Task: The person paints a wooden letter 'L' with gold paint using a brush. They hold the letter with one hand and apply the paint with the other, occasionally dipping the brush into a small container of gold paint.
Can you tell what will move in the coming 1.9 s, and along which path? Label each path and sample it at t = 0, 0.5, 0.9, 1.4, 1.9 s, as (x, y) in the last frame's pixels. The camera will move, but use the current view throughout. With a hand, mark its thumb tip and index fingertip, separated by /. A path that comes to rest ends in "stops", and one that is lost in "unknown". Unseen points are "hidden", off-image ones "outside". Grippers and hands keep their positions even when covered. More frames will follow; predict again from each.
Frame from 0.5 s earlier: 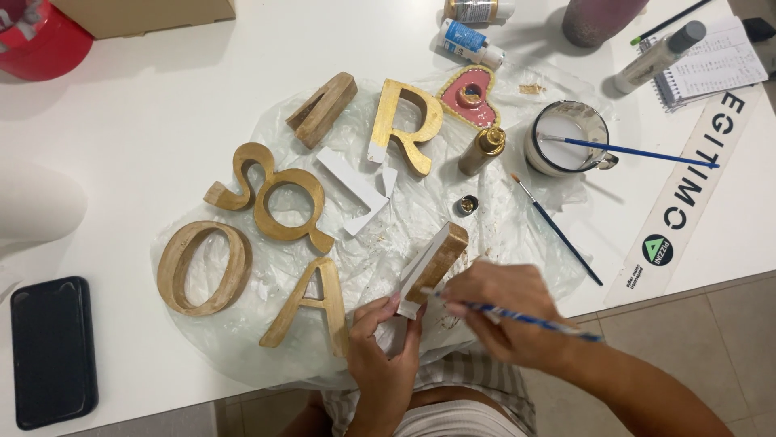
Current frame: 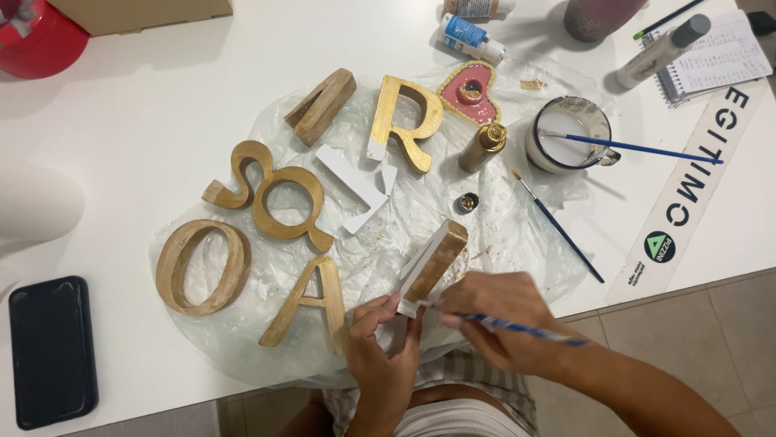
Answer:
blue patterned paintbrush: (503, 323) (490, 329) (538, 307) (600, 269) (591, 278)
right hand: (450, 303)/(449, 312) (451, 308)/(451, 319) (473, 288)/(470, 294) (509, 262)/(506, 263) (492, 269)/(487, 270)

